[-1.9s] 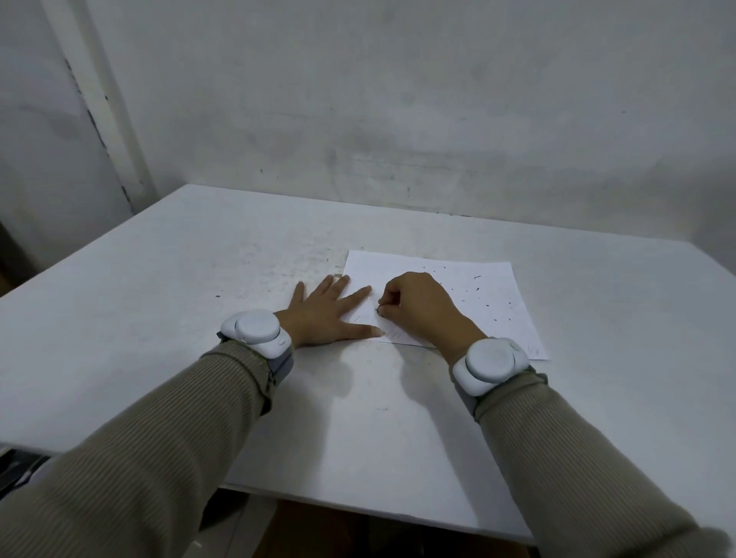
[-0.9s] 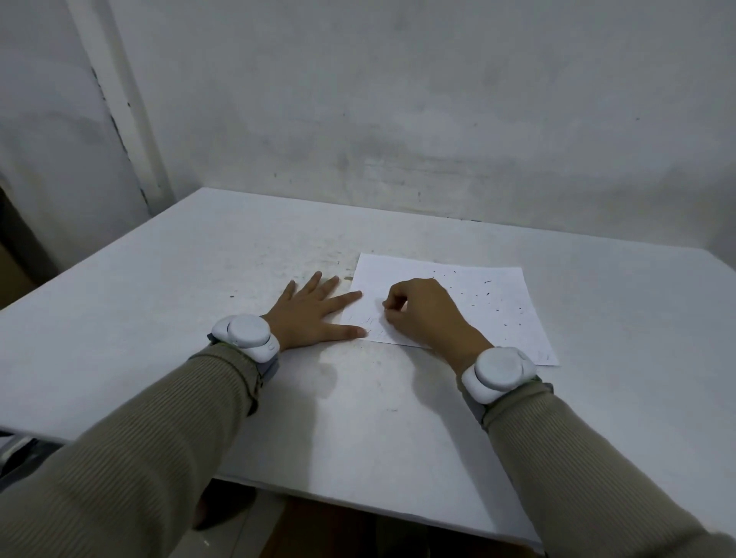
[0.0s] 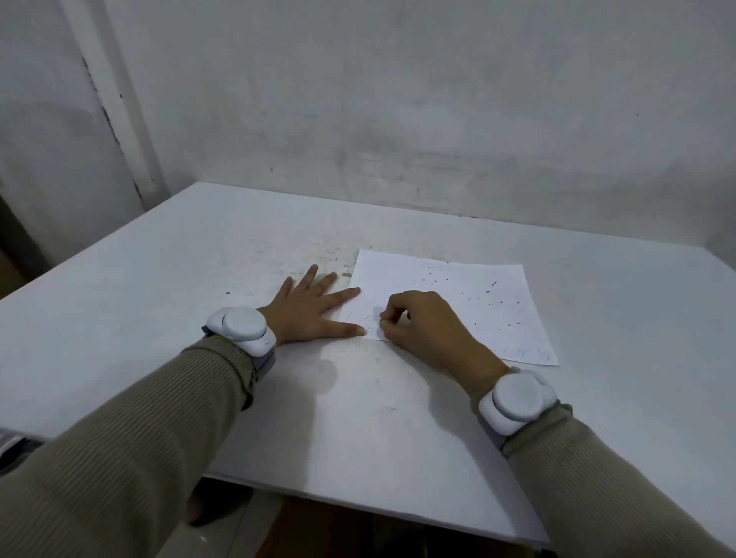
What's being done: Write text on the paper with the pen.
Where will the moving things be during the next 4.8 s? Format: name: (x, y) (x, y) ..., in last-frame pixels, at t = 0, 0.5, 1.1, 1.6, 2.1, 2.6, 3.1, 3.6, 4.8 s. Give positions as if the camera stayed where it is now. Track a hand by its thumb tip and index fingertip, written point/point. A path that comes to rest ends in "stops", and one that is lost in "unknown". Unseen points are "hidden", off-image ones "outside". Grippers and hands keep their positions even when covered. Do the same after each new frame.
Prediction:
small eraser: (382, 319) (380, 305) (392, 300) (366, 319) (377, 311) (364, 309) (355, 321) (368, 309) (355, 302)
right hand: (388, 323)/(389, 328) (387, 305)/(384, 309) (402, 296)/(397, 298) (373, 320)/(372, 323) (385, 308)/(384, 314) (370, 309)/(368, 312) (362, 319)/(361, 321) (374, 308)/(375, 312) (360, 302)/(360, 306)

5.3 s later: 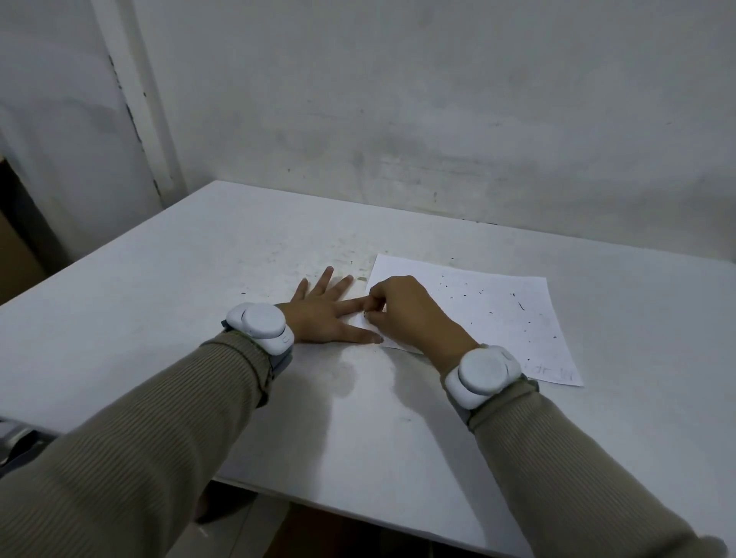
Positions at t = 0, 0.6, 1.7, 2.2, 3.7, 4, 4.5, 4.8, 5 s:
white paper sheet: (468, 315) (468, 315) (465, 308) (453, 296) stops
small eraser: (366, 311) (383, 313) (407, 315) (414, 314) (399, 329) (401, 325) (390, 337) (399, 328) (390, 345)
left hand: (376, 338)/(374, 293) (377, 337)/(378, 293) (364, 307)/(377, 295) (378, 321)/(380, 305) (386, 324)/(396, 297) stops
right hand: (376, 312)/(372, 318) (387, 314)/(388, 317) (411, 316)/(415, 319) (420, 315)/(423, 317) (407, 330)/(406, 337) (407, 326)/(407, 329) (396, 337)/(400, 341) (403, 328)/(405, 332) (396, 345)/(402, 348)

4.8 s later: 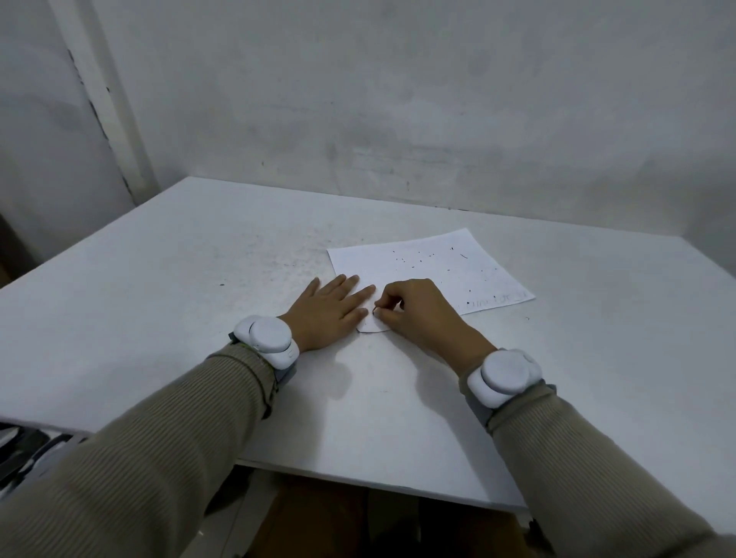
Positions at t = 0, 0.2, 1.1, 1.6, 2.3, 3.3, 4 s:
small eraser: (375, 309) (367, 326) (383, 311) (366, 326) (383, 313) (403, 307) (402, 307)
right hand: (379, 309)/(381, 313) (373, 325)/(378, 328) (388, 312)/(388, 315) (371, 328)/(379, 332) (389, 315)/(387, 315) (409, 307)/(410, 311) (407, 311)/(411, 318)

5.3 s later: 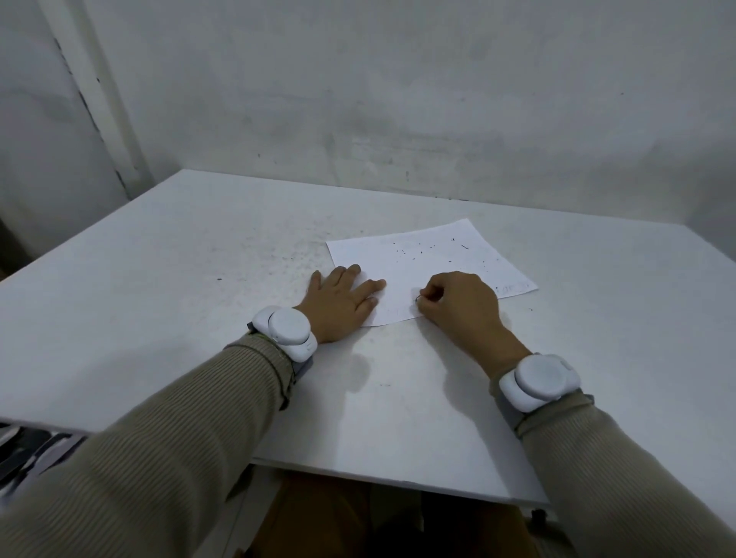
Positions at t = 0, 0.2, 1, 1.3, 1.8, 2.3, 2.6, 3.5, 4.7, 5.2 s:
small eraser: (419, 298) (387, 310) (391, 310) (424, 301) (390, 305) (380, 310) (389, 304) (395, 307) (415, 307) (435, 297)
right hand: (427, 295)/(428, 301) (393, 310)/(392, 314) (398, 310)/(398, 312) (428, 302)/(429, 305) (396, 306)/(398, 308) (384, 313)/(390, 315) (394, 308)/(395, 309) (402, 311)/(402, 315) (422, 311)/(424, 316) (442, 300)/(443, 304)

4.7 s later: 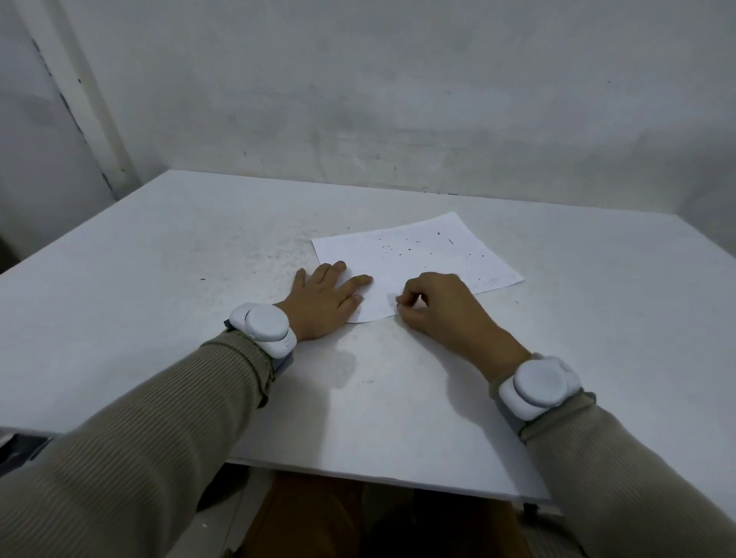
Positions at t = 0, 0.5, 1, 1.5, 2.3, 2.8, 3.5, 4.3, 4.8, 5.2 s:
small eraser: (399, 303) (420, 293) (425, 283) (405, 298) (379, 305) (406, 295) (406, 296) (372, 306) (380, 299) (372, 313)
left hand: (358, 296)/(366, 273) (356, 295)/(365, 273) (372, 295)/(379, 271) (390, 323)/(393, 282) (389, 323)/(391, 282) (389, 324)/(393, 282) (378, 292)/(392, 279) (375, 302)/(382, 293) (371, 296)/(386, 283) (374, 297)/(385, 283)
right hand: (406, 307)/(408, 312) (426, 295)/(428, 299) (431, 284)/(426, 278) (411, 299)/(404, 294) (389, 313)/(386, 312) (413, 297)/(407, 296) (410, 296)/(404, 288) (380, 310)/(376, 313) (387, 301)/(390, 306) (386, 313)/(365, 316)

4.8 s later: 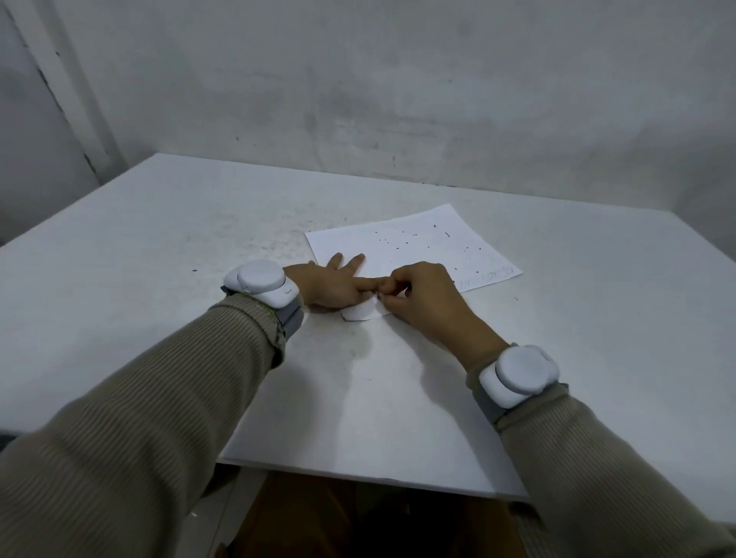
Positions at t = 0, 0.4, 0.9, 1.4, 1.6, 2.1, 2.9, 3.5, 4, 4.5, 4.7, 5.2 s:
small eraser: (379, 293) (372, 309) (423, 277) (436, 276) (430, 286) (426, 289) (425, 293) (449, 280) (440, 285) (438, 291) (457, 277) (443, 280)
left hand: (369, 290)/(384, 277) (372, 291)/(384, 277) (373, 285)/(396, 280) (420, 286)/(416, 271) (421, 296)/(426, 275) stops
right hand: (387, 296)/(389, 301) (386, 309)/(365, 313) (426, 277)/(428, 276) (438, 276)/(439, 272) (436, 289)/(431, 291) (434, 294)/(436, 298) (434, 294)/(432, 296) (457, 282)/(457, 287) (448, 287)/(447, 292) (446, 295)/(449, 302) (465, 277)/(469, 286) (450, 283)/(449, 287)

